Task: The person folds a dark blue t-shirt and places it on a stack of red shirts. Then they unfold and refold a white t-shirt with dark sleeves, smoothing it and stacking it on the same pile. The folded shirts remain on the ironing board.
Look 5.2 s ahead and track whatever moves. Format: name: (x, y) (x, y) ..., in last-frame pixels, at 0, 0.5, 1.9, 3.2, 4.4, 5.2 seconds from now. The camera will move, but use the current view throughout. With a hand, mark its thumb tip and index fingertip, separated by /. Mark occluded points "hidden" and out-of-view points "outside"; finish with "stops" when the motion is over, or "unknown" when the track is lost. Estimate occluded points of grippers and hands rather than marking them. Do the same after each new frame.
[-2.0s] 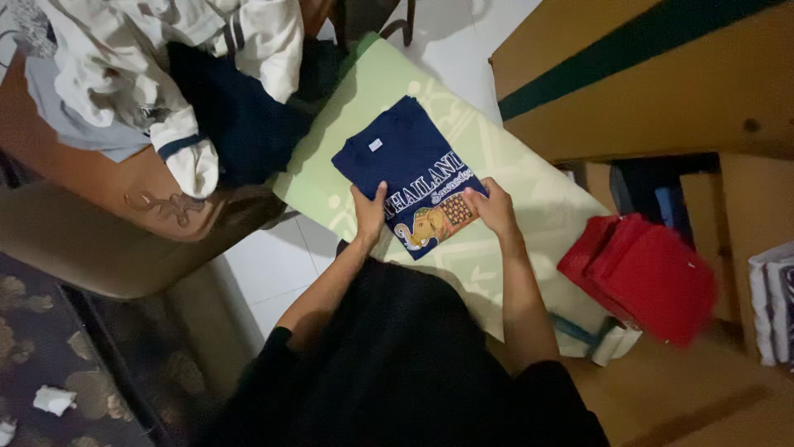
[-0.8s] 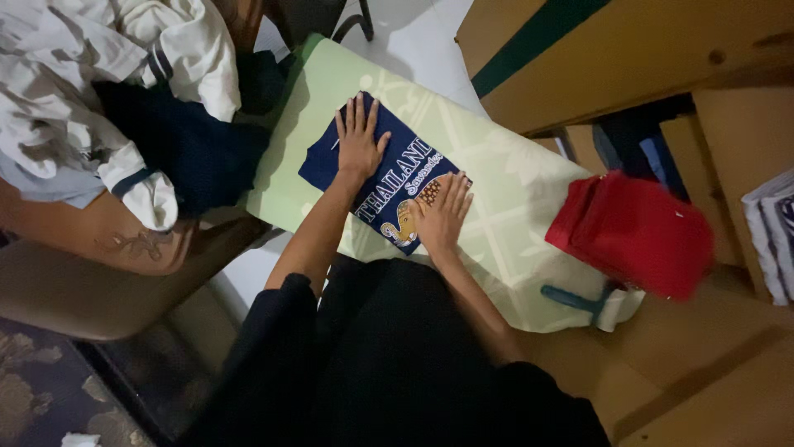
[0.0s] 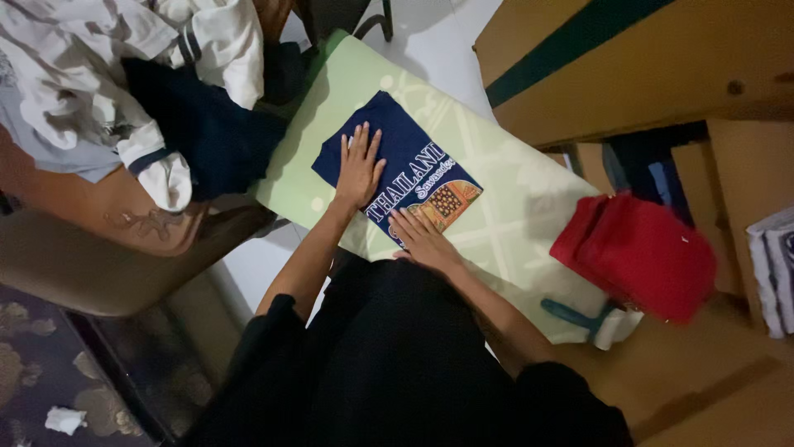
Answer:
dark blue Thailand t-shirt: (397, 174) (389, 174) (407, 154) (424, 178) (420, 171) (416, 173)
left hand: (383, 159)/(378, 129) (339, 188)/(328, 190) (363, 159)/(361, 159) (387, 171)/(377, 173) (421, 168)/(420, 141) (373, 169)/(365, 169)
right hand: (393, 255)/(392, 219) (406, 151)/(421, 129) (451, 132)/(451, 130) (464, 177)/(478, 171) (428, 164)/(450, 138) (453, 184)/(466, 185)

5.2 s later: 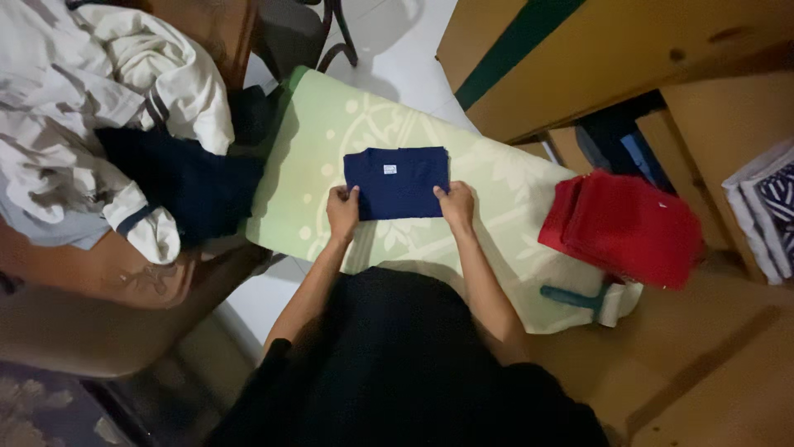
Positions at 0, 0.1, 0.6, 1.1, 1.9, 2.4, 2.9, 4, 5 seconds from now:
dark blue Thailand t-shirt: (397, 184) (396, 181) (442, 169) (566, 191) (656, 231) (672, 239) (646, 228) (689, 233) (656, 232)
left hand: (355, 187)/(347, 189) (357, 186)/(353, 193) (404, 179)/(388, 150) (526, 188)/(537, 151) (627, 232)/(644, 214) (641, 277)/(681, 246) (631, 246)/(625, 210) (642, 223)/(621, 211) (636, 237)/(642, 190)
right hand: (435, 188)/(448, 187) (436, 186)/(449, 184) (487, 177)/(499, 171) (606, 215)/(616, 213) (694, 256)/(703, 257) (709, 250)/(737, 252) (674, 238)/(693, 234) (765, 251)/(767, 246) (701, 247)/(711, 250)

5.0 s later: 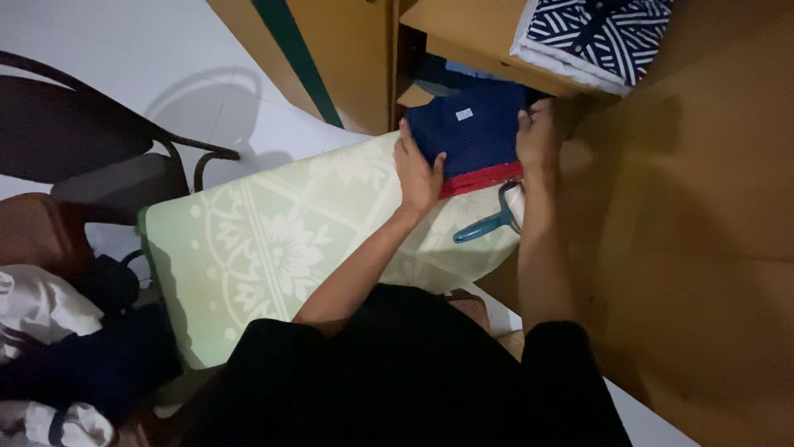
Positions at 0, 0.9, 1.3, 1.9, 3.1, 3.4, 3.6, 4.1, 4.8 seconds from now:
dark blue Thailand t-shirt: (469, 132) (469, 146) (468, 129) (451, 110) stops
white t-shirt with dark sleeves: (47, 390) (47, 390) (47, 390) (47, 390) (47, 390) outside outside outside (108, 208)
left hand: (443, 154)/(406, 119) (467, 169)/(464, 135) (399, 157)/(376, 125) (211, 241)/(198, 231) outside outside outside outside (95, 287)/(54, 276)
right hand: (520, 112)/(530, 107) (472, 132)/(488, 103) (421, 117)/(440, 80) (259, 209)/(254, 188) (30, 376)/(2, 366) outside outside outside (105, 201)/(95, 202)

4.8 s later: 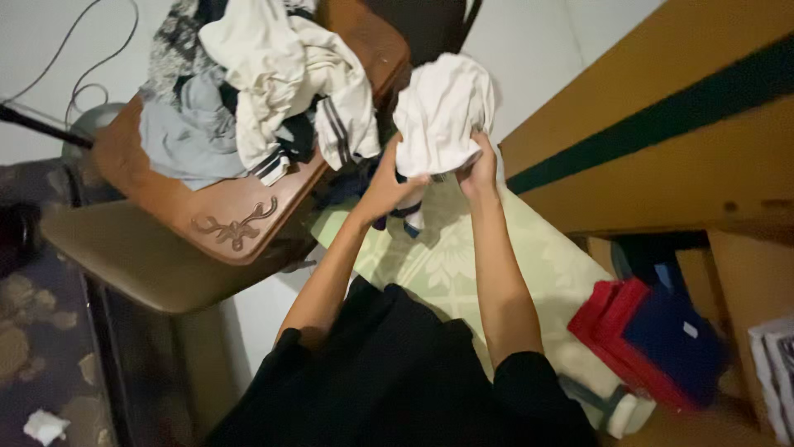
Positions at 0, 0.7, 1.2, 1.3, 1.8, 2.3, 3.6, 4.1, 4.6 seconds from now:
white t-shirt with dark sleeves: (440, 122) (468, 199) (483, 197) (484, 197) (490, 201) (495, 204) (494, 205) (511, 198) (501, 198)
left hand: (426, 176)/(399, 132) (444, 200)/(436, 195) (479, 195)/(487, 193) (485, 200)/(489, 198) (492, 232)/(481, 236) (517, 207)/(502, 188) (483, 184)/(478, 178) (489, 169)/(491, 171) (449, 170)/(454, 171)
right hand: (474, 133)/(461, 122) (534, 212)/(532, 211) (519, 232)/(505, 237) (518, 232)/(498, 231) (543, 229)/(546, 231) (538, 252)/(544, 244) (521, 258)/(545, 252) (589, 240)/(595, 238) (586, 250)/(588, 245)

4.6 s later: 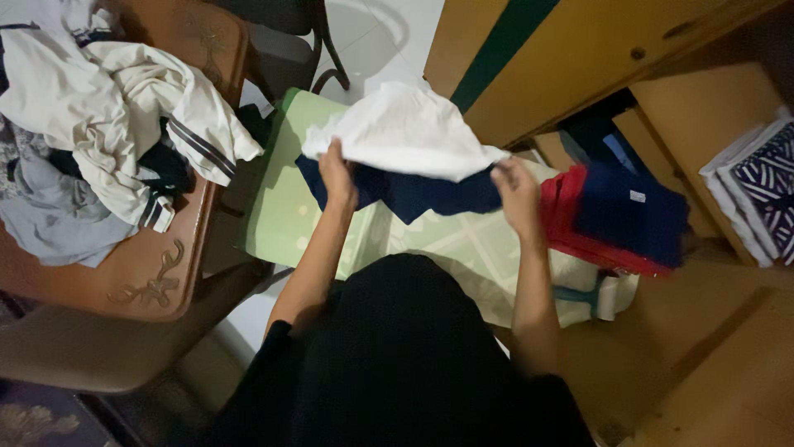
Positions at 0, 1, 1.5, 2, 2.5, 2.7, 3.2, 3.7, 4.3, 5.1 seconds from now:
white t-shirt with dark sleeves: (409, 147) (403, 190) (403, 194) (429, 175) (390, 190) (396, 188) (403, 191) (432, 181) (428, 172) (438, 164)
left hand: (336, 143)/(344, 141) (383, 153)/(371, 139) (384, 142)/(370, 137) (339, 116)/(333, 121) (298, 175)/(276, 168) (344, 161)/(334, 142) (366, 185)/(370, 159) (378, 160)/(367, 146) (353, 161)/(330, 169) (323, 122)/(316, 117)
right hand: (497, 173)/(498, 166) (486, 168)/(488, 175) (470, 170)/(470, 171) (536, 143)/(535, 143) (461, 226)/(466, 231) (464, 177)/(471, 179) (464, 169)/(467, 170) (516, 167)/(525, 167) (517, 180)/(526, 184) (550, 147)/(557, 139)

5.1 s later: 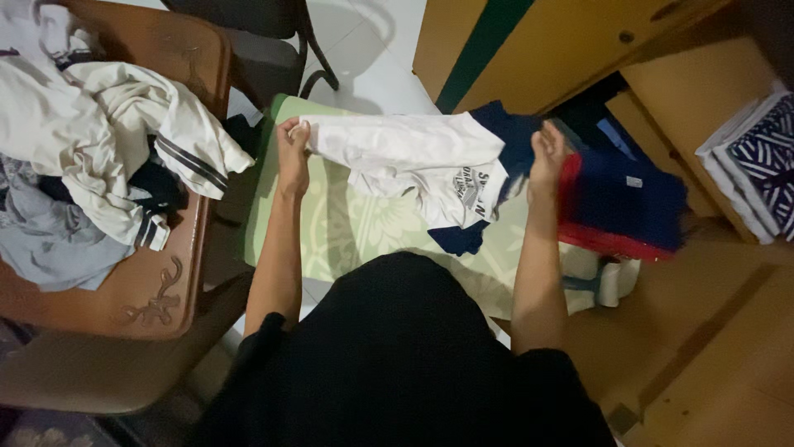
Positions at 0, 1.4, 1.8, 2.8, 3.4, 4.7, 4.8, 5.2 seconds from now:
white t-shirt with dark sleeves: (424, 161) (388, 184) (382, 188) (403, 192) (393, 188) (384, 177) (385, 179) (392, 188)
left hand: (306, 127)/(299, 122) (280, 225)/(269, 218) (272, 228)/(258, 221) (378, 179)/(368, 160) (329, 134)/(311, 127) (293, 81)/(287, 61) (297, 84)/(284, 65) (372, 162)/(367, 140)
right hand: (536, 138)/(543, 129) (474, 237)/(477, 224) (470, 241)/(475, 238) (513, 192)/(527, 187) (414, 170)/(422, 148) (431, 153)/(437, 138) (450, 143)/(457, 132) (485, 150)/(496, 148)

